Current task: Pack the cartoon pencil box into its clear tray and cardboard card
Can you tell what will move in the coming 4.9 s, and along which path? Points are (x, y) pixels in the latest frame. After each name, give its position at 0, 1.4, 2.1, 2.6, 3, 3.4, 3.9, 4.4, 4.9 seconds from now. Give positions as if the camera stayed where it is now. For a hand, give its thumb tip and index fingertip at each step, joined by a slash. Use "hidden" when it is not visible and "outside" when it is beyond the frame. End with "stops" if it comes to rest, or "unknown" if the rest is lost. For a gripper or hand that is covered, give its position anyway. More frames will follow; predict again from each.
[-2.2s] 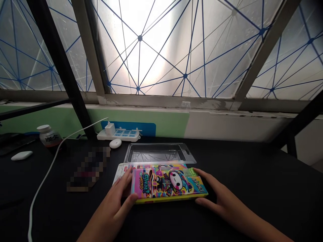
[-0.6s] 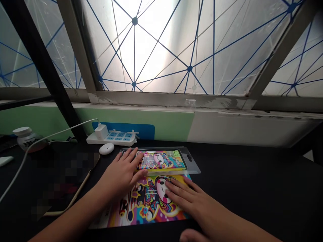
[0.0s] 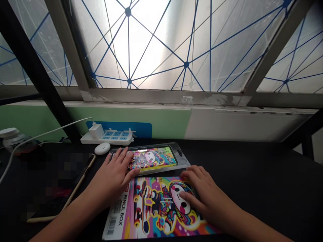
cartoon pencil box: (150, 159) (146, 172) (147, 173) (150, 183) (151, 184) hidden hidden hidden hidden
clear plastic tray: (155, 159) (148, 175) (149, 176) (151, 188) (150, 188) hidden hidden hidden hidden
printed cardboard backing card: (161, 207) (210, 183) (223, 180) (207, 192) (214, 188) (169, 186) (171, 186) (172, 188) (172, 181)
left hand: (138, 168)/(134, 153) (141, 173)/(144, 158) (141, 172)/(144, 158) (141, 170)/(143, 148) (111, 147)/(124, 141) (109, 146)/(125, 142) (128, 161)/(123, 147) (131, 158)/(124, 151) (129, 153)/(129, 148)
right hand: (180, 192)/(181, 180) (197, 164)/(199, 167) (208, 162)/(210, 163) (193, 169)/(195, 171) (202, 179)/(198, 164) (158, 176)/(163, 164) (196, 167)/(192, 160) (198, 177)/(192, 168) (204, 175)/(207, 165)

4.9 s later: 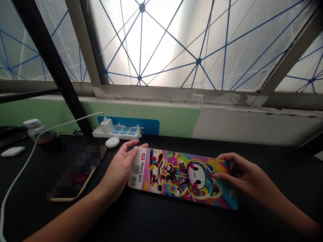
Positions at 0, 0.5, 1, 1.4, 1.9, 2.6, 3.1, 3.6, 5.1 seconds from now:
cartoon pencil box: hidden (172, 171) (170, 172) (172, 171) (179, 180) (182, 179) (183, 177) (180, 186) hidden
clear plastic tray: hidden (175, 169) (175, 172) (178, 171) (184, 179) (185, 178) (188, 179) (190, 188) hidden
printed cardboard backing card: (181, 176) (175, 185) (172, 192) (176, 189) (184, 203) (181, 200) (182, 164) (181, 172) (194, 170)
left hand: (139, 147)/(139, 142) (136, 142)/(141, 147) (152, 187)/(153, 156) (152, 188)/(154, 158) (156, 193)/(162, 161) (150, 188)/(165, 159) (153, 173)/(152, 154) (153, 187)/(153, 173) (167, 186)/(160, 153)
right hand: (214, 173)/(217, 164) (216, 191)/(225, 193) (207, 196)/(212, 191) (208, 179)/(202, 160) (210, 190)/(199, 162) (209, 191)/(203, 159) (213, 193)/(213, 167) (215, 193)/(202, 182) (183, 201)/(176, 163)

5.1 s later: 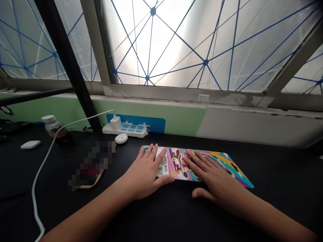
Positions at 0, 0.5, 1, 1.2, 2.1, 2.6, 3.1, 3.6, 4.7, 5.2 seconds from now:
cartoon pencil box: hidden (162, 159) (169, 160) (172, 160) (173, 156) (173, 154) (171, 154) (174, 155) (183, 196) (182, 189)
clear plastic tray: hidden (157, 158) (169, 160) (173, 161) (182, 158) (176, 150) stops
printed cardboard backing card: (199, 166) (210, 164) (225, 168) (243, 171) (180, 191) (135, 185) stops
left hand: (175, 178)/(167, 150) (164, 168)/(158, 147) (166, 165)/(164, 150) (162, 161)/(162, 149) (163, 155)/(164, 147) (165, 156)/(161, 145) (163, 153)/(159, 140) (157, 157)/(153, 147) (143, 205)/(144, 160) (147, 201)/(147, 168)
right hand: (189, 193)/(182, 158) (203, 177)/(196, 156) (221, 172)/(200, 160) (241, 175)/(219, 161) (159, 197)/(153, 186) (185, 156)/(186, 149) (183, 157)/(184, 148) (198, 161)/(193, 151) (218, 190)/(208, 183) (231, 224)/(208, 183)

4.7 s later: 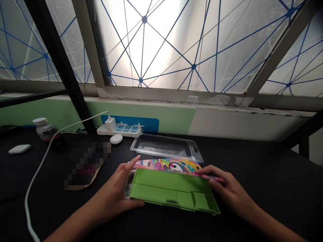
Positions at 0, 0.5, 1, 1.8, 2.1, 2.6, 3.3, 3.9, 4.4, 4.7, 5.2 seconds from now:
cartoon pencil box: (174, 187) (173, 181) (179, 183) (165, 180) (162, 175) (167, 177) (171, 174) (170, 136) (166, 146) (163, 145) (156, 145)
clear plastic tray: (167, 147) (167, 147) (167, 147) (167, 147) (167, 147) (167, 147) (167, 147) (167, 147) (167, 147) (169, 145) (160, 145)
printed cardboard backing card: (164, 163) (164, 163) (164, 163) (164, 163) (164, 163) (164, 163) (164, 163) (164, 163) (164, 163) (163, 174) (171, 187)
left hand: (138, 199)/(138, 157) (142, 194)/(142, 165) (143, 181)/(136, 187) (141, 196)/(140, 158) (141, 190)/(144, 162) (138, 186)/(139, 161) (135, 181)/(134, 154) (150, 135)/(142, 124) (153, 147)/(152, 136) (153, 151)/(152, 142) (149, 148)/(150, 140)
right hand: (204, 179)/(196, 175) (214, 207)/(196, 174) (204, 178)/(199, 171) (166, 172)/(171, 169) (169, 172)/(173, 163) (207, 216)/(190, 181) (200, 188)/(199, 165) (189, 149)/(191, 136) (179, 168)/(175, 156) (173, 205)/(163, 175) (175, 169)/(181, 168)

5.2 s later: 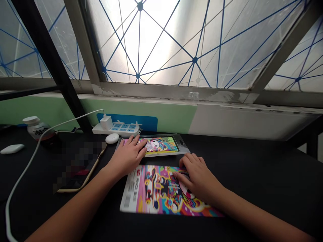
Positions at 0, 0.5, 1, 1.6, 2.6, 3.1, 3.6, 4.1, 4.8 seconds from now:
cartoon pencil box: (154, 145) (151, 157) (155, 164) (157, 165) (156, 165) (157, 165) (157, 164) (148, 160) (145, 159)
clear plastic tray: (156, 146) (151, 158) (155, 165) (157, 166) (157, 166) (157, 166) (157, 165) (152, 163) (150, 161)
printed cardboard backing card: (169, 191) (207, 175) (207, 177) (221, 175) (222, 178) (228, 176) (226, 177) (231, 176) (222, 183)
left hand: (146, 148)/(148, 140) (150, 153)/(147, 147) (154, 158)/(156, 148) (155, 159)/(156, 149) (155, 159)/(156, 149) (158, 164)/(156, 149) (158, 164)/(156, 149) (174, 184)/(174, 184) (179, 179)/(180, 168)
right hand: (174, 171)/(180, 170) (197, 155)/(207, 163) (187, 157)/(189, 161) (200, 156)/(206, 162) (199, 158)/(208, 164) (206, 158)/(214, 162) (200, 157)/(203, 161) (196, 163)/(200, 160) (187, 163)/(190, 162)

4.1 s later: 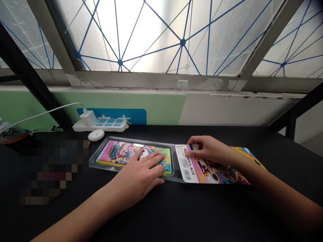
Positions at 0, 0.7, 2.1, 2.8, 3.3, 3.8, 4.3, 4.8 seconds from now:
cartoon pencil box: (134, 155) (128, 154) hidden hidden (149, 153) (158, 158) (165, 155) hidden
clear plastic tray: (139, 157) (133, 157) hidden hidden (151, 151) (160, 158) (167, 155) hidden
printed cardboard backing card: (218, 165) (209, 173) (166, 159) (164, 162) (152, 160) (159, 174) (168, 136) (148, 154)
left hand: (162, 177)/(162, 177) (165, 172)/(167, 160) (128, 143)/(125, 131) (126, 131)/(131, 135) (114, 121)/(124, 130) (142, 171)/(146, 144) (148, 162)/(145, 130) (143, 170)/(147, 158)
right hand: (185, 154)/(189, 150) (175, 155)/(180, 152) (176, 149)/(177, 141) (186, 149)/(191, 147) (189, 161)/(192, 158) (182, 177)/(173, 150) (188, 156)/(191, 136) (181, 169)/(173, 159)

